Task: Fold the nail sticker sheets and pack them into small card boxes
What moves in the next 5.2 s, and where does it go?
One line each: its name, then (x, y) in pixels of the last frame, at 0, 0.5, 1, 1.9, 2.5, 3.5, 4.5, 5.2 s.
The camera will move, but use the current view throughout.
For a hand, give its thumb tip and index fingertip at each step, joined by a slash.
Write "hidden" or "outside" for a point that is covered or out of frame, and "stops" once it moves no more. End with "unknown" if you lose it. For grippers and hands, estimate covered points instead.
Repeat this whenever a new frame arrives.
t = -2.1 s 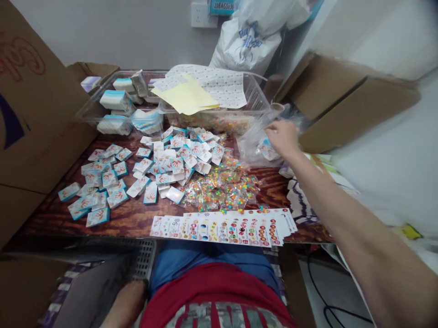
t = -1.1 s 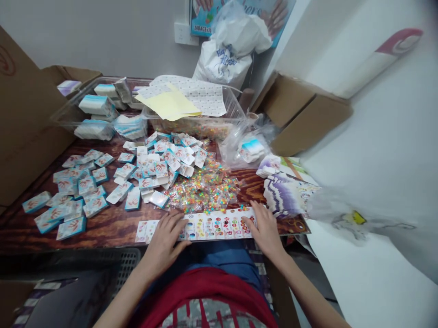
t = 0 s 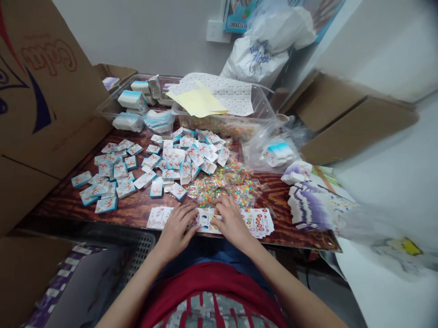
nail sticker sheet: (202, 220) (199, 216) (214, 231) (208, 227) (195, 213) (203, 222) (194, 207) (207, 212)
small white and blue card box: (157, 188) (157, 188) (157, 188) (157, 188) (157, 188) (157, 188) (181, 209) (200, 215)
small packet of colorful candy: hidden hidden hidden hidden (218, 196) (204, 226) (200, 204) hidden
left hand: (198, 226)/(201, 211) (185, 222)/(189, 210) (195, 235)/(210, 234) (211, 225)/(215, 233) (200, 212)/(198, 221) (205, 234)/(210, 234) (173, 218)/(174, 202) (190, 224)/(198, 207)
right hand: (212, 217)/(215, 217) (217, 209)/(221, 219) (224, 225)/(215, 225) (210, 222)/(212, 233) (215, 198)/(215, 201) (205, 224)/(208, 221) (203, 203)/(209, 203) (208, 212)/(211, 215)

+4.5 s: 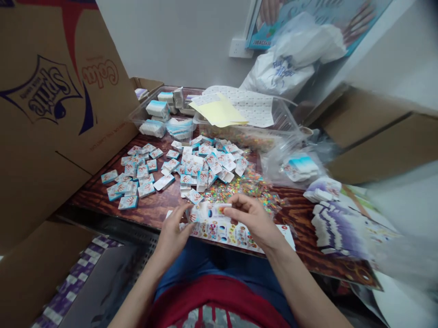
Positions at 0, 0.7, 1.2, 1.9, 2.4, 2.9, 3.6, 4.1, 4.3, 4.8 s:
nail sticker sheet: (214, 212) (225, 220) hidden hidden hidden hidden hidden hidden hidden hidden
small white and blue card box: (198, 213) (217, 222) (223, 224) (224, 222) (224, 222) (234, 224) (239, 233) (232, 244) (221, 246) (219, 238)
left hand: (190, 222)/(192, 206) (207, 229)/(216, 214) (211, 230)/(218, 216) (214, 229)/(219, 215) (220, 228)/(221, 216) (231, 228)/(228, 211) (235, 236)/(231, 217) (231, 244)/(231, 228) (220, 241)/(224, 233) (218, 235)/(222, 227)
right hand: (225, 209)/(229, 210) (226, 220)/(229, 223) (231, 219)/(234, 228) (232, 216)/(234, 223) (230, 216)/(226, 223) (236, 217)/(234, 215) (241, 222)/(242, 223) (235, 233)/(233, 240) (230, 237)/(227, 239) (221, 229)/(217, 229)

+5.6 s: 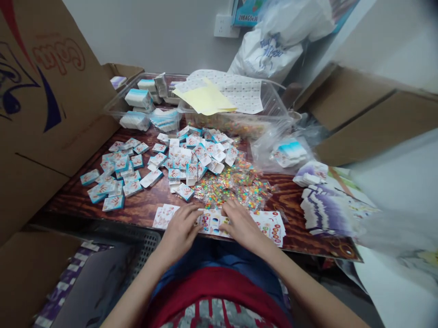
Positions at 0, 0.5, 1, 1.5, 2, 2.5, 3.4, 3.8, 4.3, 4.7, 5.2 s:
nail sticker sheet: (211, 221) (208, 217) (219, 255) (223, 245) (217, 233) (197, 233) (191, 216) (203, 213) (211, 219) (211, 220) (214, 202)
small white and blue card box: (185, 192) (185, 192) (185, 192) (185, 192) (185, 192) (185, 192) (185, 192) (185, 192) (185, 192) (179, 189) (192, 203)
small packet of colorful candy: hidden hidden hidden hidden hidden hidden (212, 197) (207, 212) (215, 218) (214, 216) (219, 200)
left hand: (201, 224)/(206, 214) (202, 224)/(206, 209) (205, 239)/(220, 235) (222, 234)/(219, 234) (208, 223)/(210, 233) (202, 231)/(206, 241) (198, 215)/(198, 223) (211, 215)/(209, 218) (192, 212)/(201, 204) (181, 194)/(184, 182) (186, 204)/(188, 210)
right hand: (221, 222)/(223, 219) (219, 209)/(225, 218) (231, 229)/(225, 239) (228, 230)/(227, 236) (220, 237)/(222, 235) (213, 212)/(211, 215) (213, 196)/(215, 201) (209, 205)/(209, 206) (211, 218)/(218, 220) (211, 216)/(218, 216) (220, 199)/(225, 200)

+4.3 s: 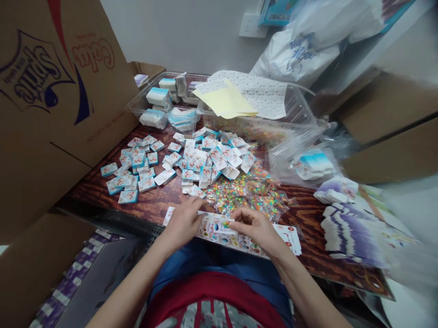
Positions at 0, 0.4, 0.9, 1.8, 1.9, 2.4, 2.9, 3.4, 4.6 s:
nail sticker sheet: (223, 226) (223, 227) (229, 209) (226, 223) hidden hidden hidden hidden hidden
small white and blue card box: (196, 193) (192, 191) (205, 207) (217, 229) (219, 229) (225, 234) (230, 236) (229, 222) (231, 233)
small packet of colorful candy: (227, 225) (227, 223) (234, 207) hidden hidden hidden hidden hidden hidden
left hand: (204, 215)/(213, 209) (194, 196)/(198, 184) (200, 208)/(200, 213) (213, 221)/(216, 223) (213, 221)/(216, 227) (220, 230)/(222, 229) (228, 232)/(228, 232) (227, 223)/(228, 220) (229, 235)/(223, 212)
right hand: (224, 225)/(230, 227) (225, 223)/(230, 223) (236, 208)/(240, 209) (228, 222)/(232, 226) (227, 225)/(232, 231) (230, 229)/(237, 233) (232, 224)/(235, 232) (234, 215)/(231, 220) (234, 217)/(237, 221)

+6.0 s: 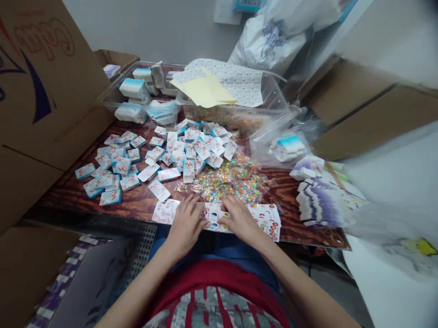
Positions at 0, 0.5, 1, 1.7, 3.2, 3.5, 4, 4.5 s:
nail sticker sheet: (211, 215) (209, 208) (208, 251) (202, 231) (197, 215) (204, 213) (207, 198) (206, 212)
small white and blue card box: (159, 190) (159, 190) (159, 190) (159, 190) (159, 190) (159, 186) (180, 200) (195, 223)
small packet of colorful candy: hidden hidden hidden hidden (200, 213) (207, 209) (212, 196) hidden
left hand: (206, 219)/(207, 204) (206, 219)/(210, 199) (193, 241)/(211, 233) (199, 217)/(201, 232) (203, 222)/(201, 225) (167, 197)/(172, 189) (180, 205)/(182, 198) (200, 222)/(202, 218)
right hand: (220, 215)/(222, 213) (221, 204)/(226, 213) (225, 226)/(217, 235) (203, 230)/(207, 237) (196, 213)/(201, 207) (205, 212)/(215, 213) (210, 198)/(217, 199) (204, 213)/(210, 214)

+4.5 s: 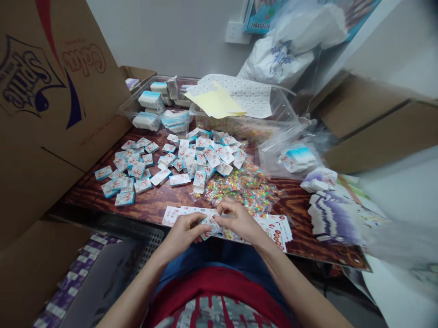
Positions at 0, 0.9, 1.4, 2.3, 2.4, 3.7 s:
small white and blue card box: (209, 226) (213, 222) (220, 221) (214, 225) (215, 225) hidden
left hand: (211, 227)/(212, 224) (215, 220)/(211, 217) (222, 219)/(217, 208) (217, 226)/(209, 206) (216, 226)/(210, 206) (209, 221)/(213, 212)
right hand: (215, 218)/(221, 220) (215, 213)/(216, 220) (225, 210)/(225, 213) (218, 213)/(224, 218) (220, 216)/(222, 222) (228, 222)/(233, 221)

